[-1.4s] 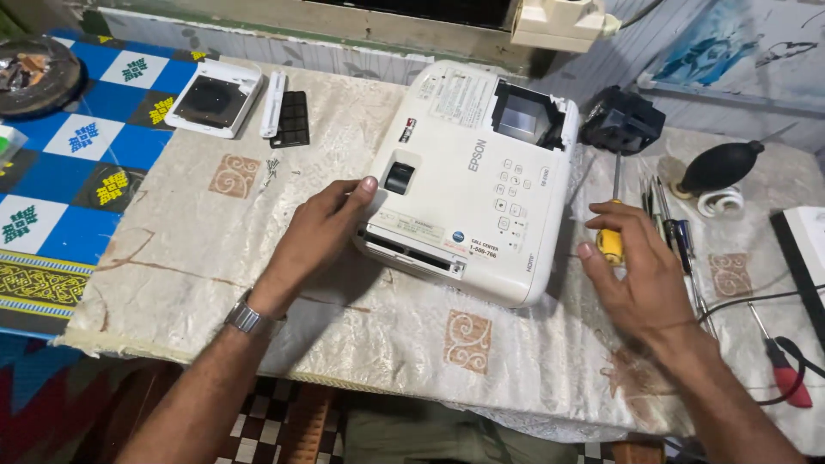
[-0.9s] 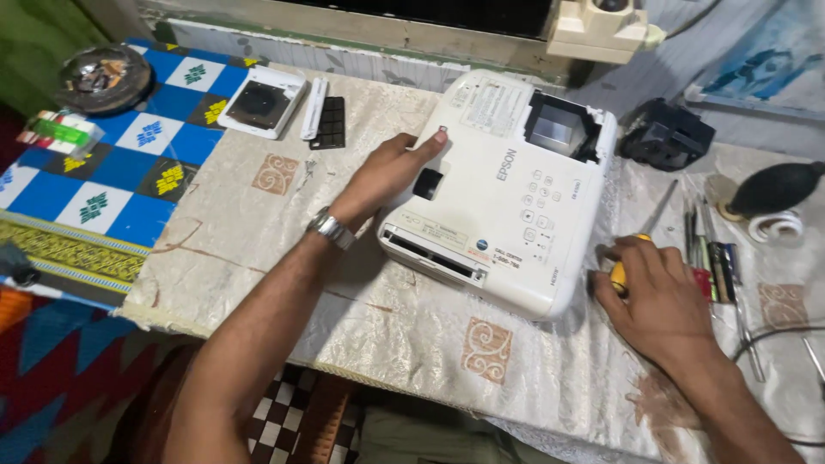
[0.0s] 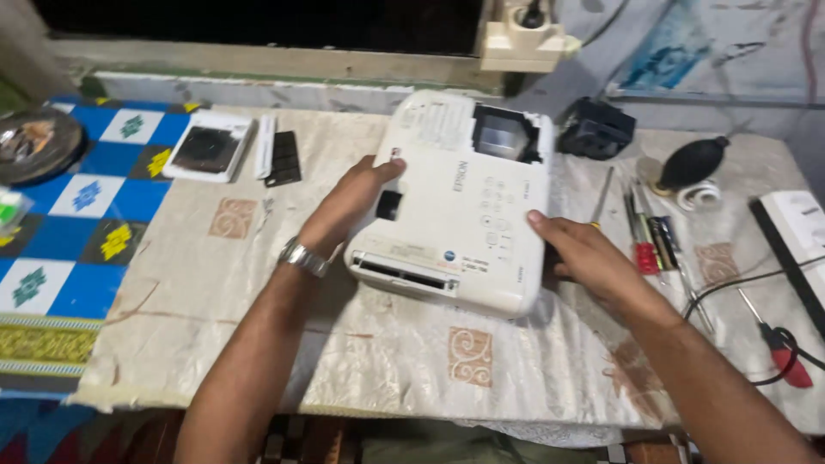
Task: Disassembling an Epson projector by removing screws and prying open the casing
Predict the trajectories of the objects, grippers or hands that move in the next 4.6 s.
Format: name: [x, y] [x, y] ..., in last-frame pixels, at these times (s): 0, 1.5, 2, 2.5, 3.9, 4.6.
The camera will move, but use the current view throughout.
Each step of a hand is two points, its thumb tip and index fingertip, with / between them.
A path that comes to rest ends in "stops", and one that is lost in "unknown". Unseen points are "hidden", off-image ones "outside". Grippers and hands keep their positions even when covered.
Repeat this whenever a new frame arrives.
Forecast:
white Epson projector: [456, 200] [460, 203] [456, 208] [443, 227] [457, 206] [470, 202]
left hand: [412, 158]/[391, 159] [430, 121]/[394, 161] [427, 125]/[389, 163] [399, 143]/[361, 181] [273, 120]/[341, 117] [370, 207]/[334, 172]
right hand: [528, 211]/[523, 224] [515, 213]/[523, 211] [503, 220]/[514, 223] [517, 236]/[510, 233] [546, 218]/[579, 177] [503, 178]/[529, 154]

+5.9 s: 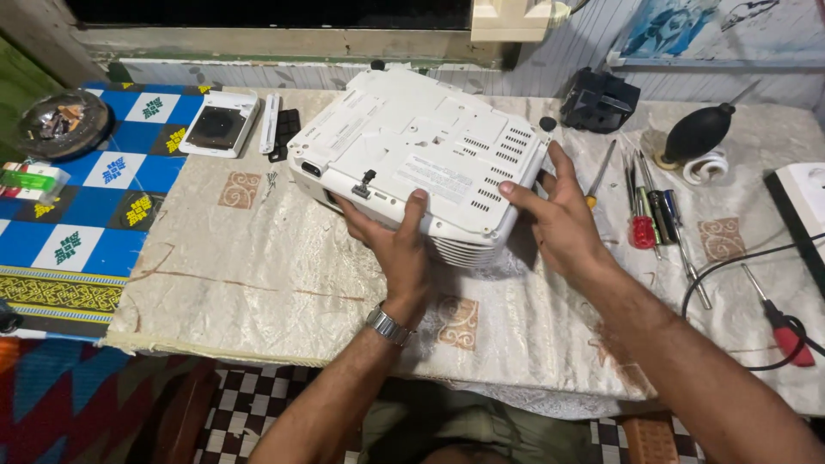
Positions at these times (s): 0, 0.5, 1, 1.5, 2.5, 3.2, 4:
white Epson projector: [419, 161] [447, 140] [444, 142] [444, 134] stops
yellow-handled screwdriver: [594, 188] [594, 188] [594, 188] [594, 188] [668, 87] [560, 16] [542, 24]
left hand: [428, 187]/[334, 186] [475, 193]/[403, 197] [443, 204]/[445, 203] [285, 186]/[293, 173] [419, 148]/[416, 141] [449, 139]/[455, 125] [443, 138]/[448, 123]
right hand: [506, 189]/[560, 145] [537, 143]/[551, 92] [547, 142]/[548, 104] [611, 196]/[582, 182] [691, 105]/[723, 94] [593, 45]/[615, 30] [579, 47]/[604, 30]

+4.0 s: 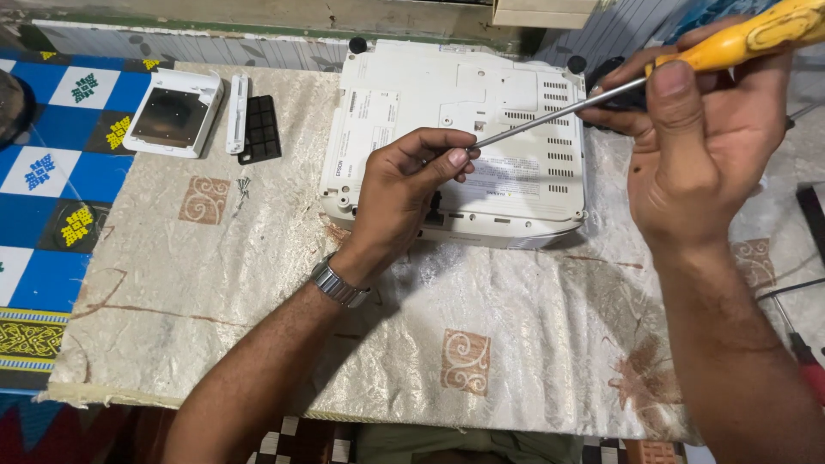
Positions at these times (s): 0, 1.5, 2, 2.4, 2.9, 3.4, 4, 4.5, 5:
yellow-handled screwdriver: [677, 67] [570, 126] [567, 122] [563, 127] [554, 126] [500, 139] [536, 138] [509, 142] [512, 159]
small metal screw: [470, 148] [468, 220] stops
left hand: [463, 159]/[468, 139] [472, 237]/[488, 183] [470, 240]/[493, 185] [480, 234]/[489, 182] [479, 209]/[495, 194] [468, 214]/[496, 192] [491, 232]/[510, 174] [471, 242]/[493, 172] [483, 241]/[494, 170]
right hand: [666, 65]/[701, 43] [536, 152]/[557, 116] [529, 164]/[537, 122] [498, 174]/[549, 120] [494, 182]/[539, 68] [500, 132]/[504, 43] [495, 142]/[547, 45] [515, 149]/[513, 57] [580, 114]/[556, 26]

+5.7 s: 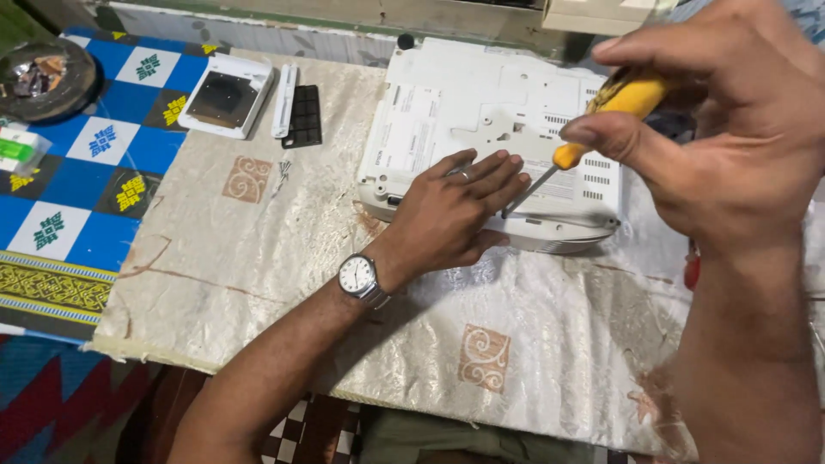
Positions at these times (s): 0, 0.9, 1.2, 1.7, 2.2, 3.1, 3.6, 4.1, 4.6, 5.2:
yellow-handled screwdriver: [590, 134] [640, 103] [628, 113] [640, 109] [760, 77] [733, 68] [710, 75] [742, 107] [681, 138] [655, 136]
small metal screw: hidden hidden hidden hidden [520, 140] [510, 135] [511, 136] [556, 187] [563, 231] [559, 228]
left hand: [509, 239]/[529, 173] [252, 162]/[258, 141] [274, 192]/[266, 190] [287, 174]/[288, 174] [515, 145]/[513, 147] [497, 130]/[506, 140] [501, 132]/[505, 143] [550, 188]/[554, 192] [540, 227]/[582, 214] [561, 222]/[574, 213]
right hand: [558, 113]/[604, 56] [679, 59]/[665, 38] [676, 62]/[644, 66] [705, 51]/[663, 58] outside outside outside outside/[820, 23] [659, 90]/[729, 58] [609, 111]/[679, 55]

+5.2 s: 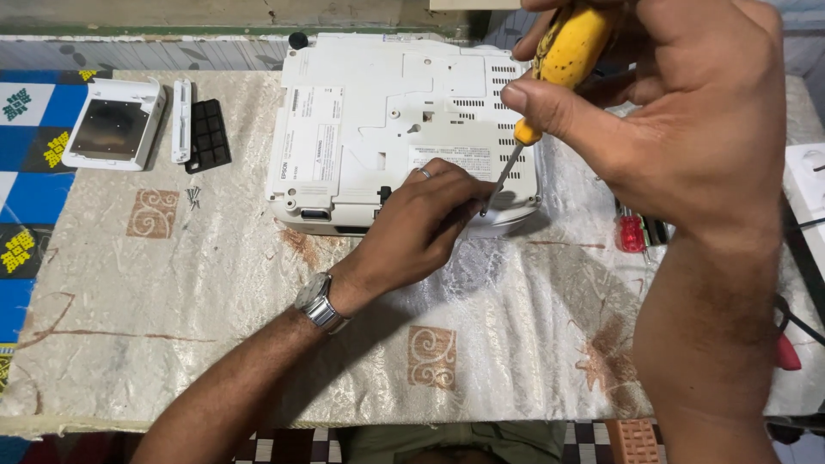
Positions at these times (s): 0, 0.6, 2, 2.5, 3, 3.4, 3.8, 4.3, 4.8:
yellow-handled screwdriver: [539, 110] [537, 125] [598, 149] [558, 125] [534, 140] [533, 130] [533, 125] [537, 137] [541, 151]
left hand: [482, 207]/[495, 195] [480, 210]/[493, 202] [508, 211]/[485, 210] [494, 211]/[498, 209] [492, 211]/[500, 203] [480, 211]/[499, 201] [499, 212]/[493, 195] [466, 209]/[481, 197] [455, 213]/[481, 200]
right hand: [491, 90]/[543, 21] [572, 99]/[527, 15] [596, 129]/[593, 122] [494, 139]/[563, 51] [492, 125]/[517, 41] [538, 129]/[520, 25] [527, 145]/[532, 55] [512, 148]/[521, 54] [522, 153]/[507, 66]

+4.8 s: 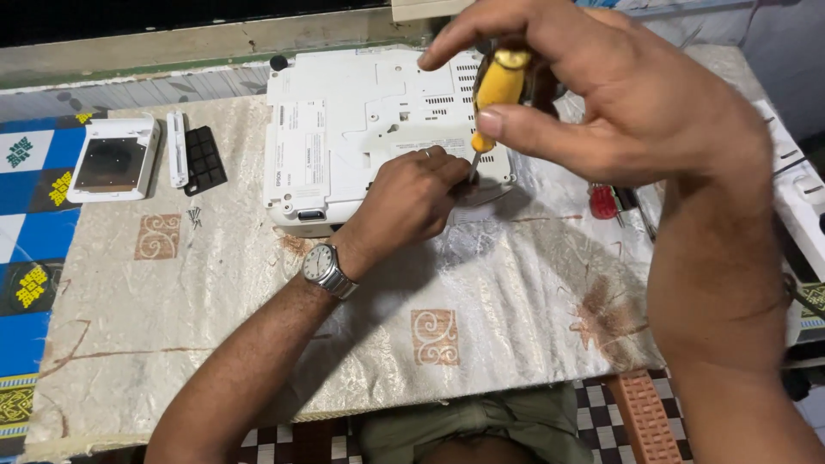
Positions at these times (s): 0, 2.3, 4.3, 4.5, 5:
yellow-handled screwdriver: [491, 113] [511, 107] [575, 83] [571, 82] [588, 52]
left hand: [438, 198]/[460, 183] [447, 227]/[478, 157] [185, 234]/[189, 225] [184, 234]/[189, 228] [167, 187]/[184, 211]
right hand: [476, 118]/[453, 46] [496, 123]/[577, 55] [624, 15]/[600, 36] outside/[599, 26] outside

